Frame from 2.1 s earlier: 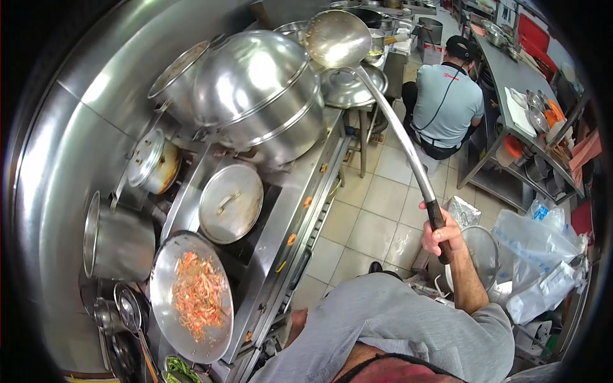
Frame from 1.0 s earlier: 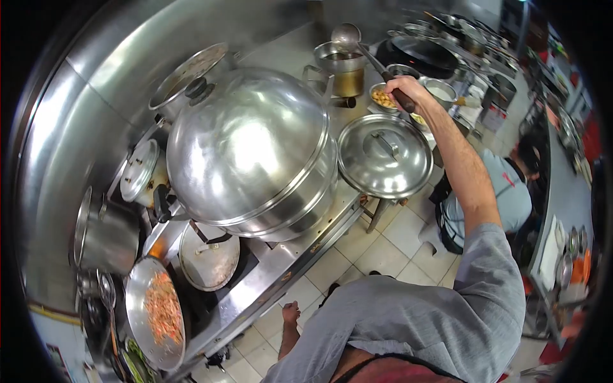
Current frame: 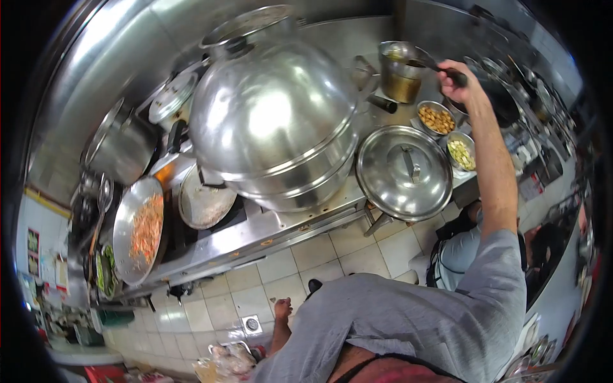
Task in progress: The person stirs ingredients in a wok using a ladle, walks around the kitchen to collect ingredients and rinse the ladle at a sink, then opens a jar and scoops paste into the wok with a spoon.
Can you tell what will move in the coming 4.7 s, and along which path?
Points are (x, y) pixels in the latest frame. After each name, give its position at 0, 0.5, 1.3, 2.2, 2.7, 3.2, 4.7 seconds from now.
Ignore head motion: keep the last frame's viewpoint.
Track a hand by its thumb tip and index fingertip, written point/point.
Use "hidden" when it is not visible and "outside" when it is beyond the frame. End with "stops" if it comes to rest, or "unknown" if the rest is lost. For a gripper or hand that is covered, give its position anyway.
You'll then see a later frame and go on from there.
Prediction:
long steel ladle with dark handle: (426, 64) (382, 3) (118, 250) (135, 238) (131, 239) (133, 239) (156, 263)
left hand: (289, 296)/(289, 301) (287, 304)/(286, 308) (239, 347)/(242, 350) (216, 323)/(218, 325) (187, 315)/(188, 317) (201, 318)/(202, 319) (199, 303)/(198, 306)
right hand: (440, 63)/(446, 68) outside/(417, 2) (129, 251)/(133, 249) (152, 242)/(137, 233) (153, 265)/(143, 246) (160, 269)/(147, 250) (173, 339)/(181, 319)

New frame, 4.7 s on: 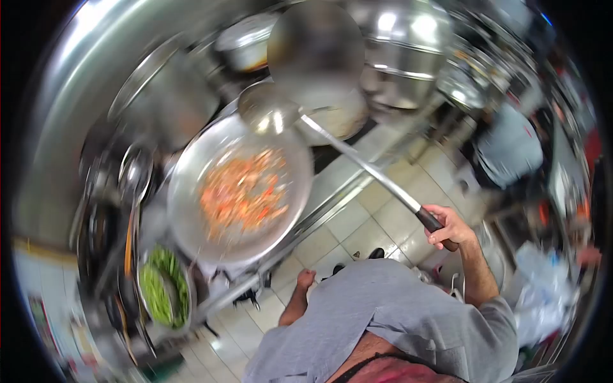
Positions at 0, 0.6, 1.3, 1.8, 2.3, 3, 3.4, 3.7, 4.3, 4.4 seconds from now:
long steel ladle with dark handle: (352, 155) (488, 219) (528, 215) (545, 230) (566, 249) (566, 304) (557, 311) (555, 313) (556, 323) (557, 323)
left hand: (315, 271)/(312, 277) (382, 213)/(378, 215) (455, 164)/(453, 164) (505, 175)/(503, 174) (559, 203)/(558, 204) (580, 270)/(579, 270) (586, 272)/(587, 273) unknown
right hand: (429, 241)/(417, 210) (485, 269)/(486, 260) (519, 217)/(519, 219) (540, 224)/(539, 225) (560, 237)/(558, 243) (564, 295)/(561, 298) (554, 302)/(552, 305) (553, 306)/(550, 309) (554, 320)/(551, 322) (555, 320)/(552, 322)

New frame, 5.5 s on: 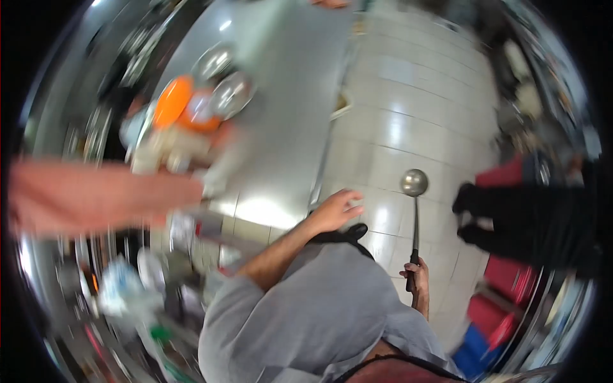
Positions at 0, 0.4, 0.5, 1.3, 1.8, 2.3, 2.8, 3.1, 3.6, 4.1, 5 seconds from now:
long steel ladle with dark handle: (416, 228) (417, 207) (417, 192) (461, 112) (443, 17) outside outside outside outside outside outside
left hand: (361, 210)/(360, 197) (361, 216)/(356, 205) (366, 211)/(361, 202) (432, 82)/(428, 82) (429, 20)/(425, 21) outside outside outside outside outside outside
right hand: (408, 266)/(411, 259) (425, 239)/(425, 234) (429, 222)/(428, 217) (464, 131)/(464, 133) (452, 31)/(452, 32) outside/(442, 0) outside outside outside outside outside

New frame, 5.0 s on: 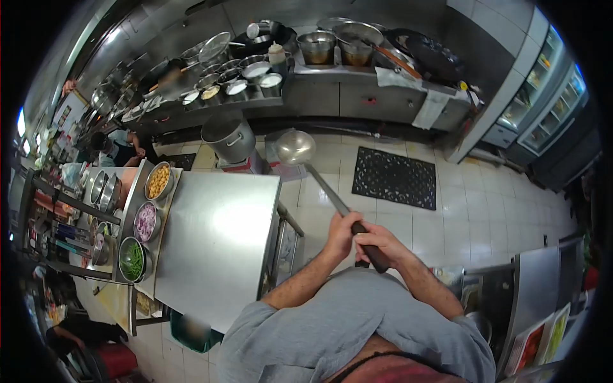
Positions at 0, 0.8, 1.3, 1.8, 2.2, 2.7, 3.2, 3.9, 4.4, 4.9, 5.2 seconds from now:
long steel ladle with dark handle: (331, 194) (249, 74) (281, 32) (308, 42) (304, 42) (303, 38) (305, 33) (326, 37) (363, 39) (342, 105) (281, 260)
left hand: (357, 213)/(357, 218) (265, 83)/(262, 84) (301, 43)/(297, 46) (303, 66)/(299, 69) (298, 68)/(295, 70) (297, 73)/(294, 76) (298, 78)/(295, 80) (330, 95)/(325, 99) (352, 162)/(350, 169) (374, 271)/(377, 274) (362, 300)/(363, 300)
right hand: (357, 236)/(348, 231) (323, 88)/(322, 93) (305, 43)/(299, 47) (338, 50)/(332, 50) (335, 50)/(329, 48) (325, 40)/(323, 44) (329, 36)/(322, 41) (352, 41)/(343, 43) (404, 45)/(392, 48) (417, 80)/(397, 96) (351, 172)/(335, 207)

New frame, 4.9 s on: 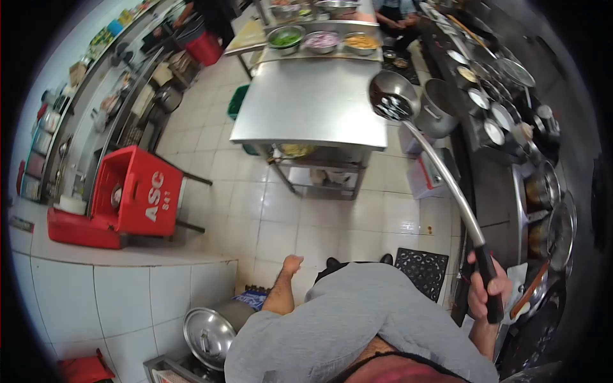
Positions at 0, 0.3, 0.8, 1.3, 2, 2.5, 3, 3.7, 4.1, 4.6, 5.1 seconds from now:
long steel ladle with dark handle: (448, 177) (264, 123) (195, 89) (177, 69) (197, 30) (213, 8) outside outside outside outside outside
left hand: (303, 257)/(300, 262) (272, 242)/(273, 245) (222, 247)/(223, 249) (182, 141)/(183, 145) (178, 113)/(177, 116) (199, 57)/(198, 59) (224, 36)/(223, 38) (251, 7)/(250, 9) (260, 5)/(258, 5) outside outside
right hand: (494, 287)/(473, 257) (341, 168)/(311, 163) (215, 94)/(210, 100) (184, 73)/(182, 77) (199, 34)/(197, 36) (212, 12)/(211, 13) outside outside outside outside outside

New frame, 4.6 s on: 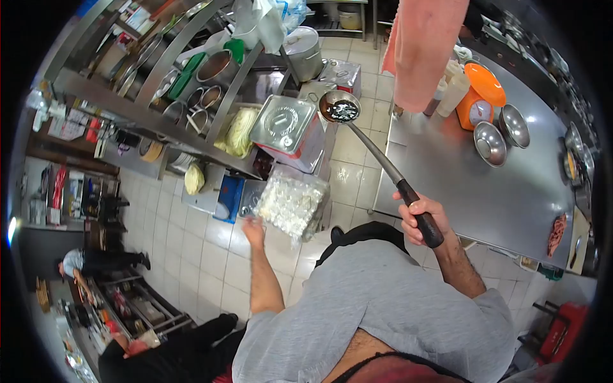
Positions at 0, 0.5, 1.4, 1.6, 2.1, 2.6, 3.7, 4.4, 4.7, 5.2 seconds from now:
long steel ladle with dark handle: (379, 156) (370, 106) (344, 22) (346, 14) outside outside outside outside outside outside
left hand: (259, 216)/(253, 216) (307, 133)/(301, 126) (331, 126)/(332, 121) (336, 119)/(335, 119) (334, 104)/(329, 108) (347, 71)/(345, 74) (337, 18)/(335, 21) (291, 14)/(292, 17) (279, 20)/(280, 23) (252, 30)/(252, 34)
right hand: (415, 206)/(398, 196) (391, 151)/(379, 143) (352, 40)/(347, 42) (355, 29)/(349, 31) (357, 3)/(355, 7) outside outside outside outside outside

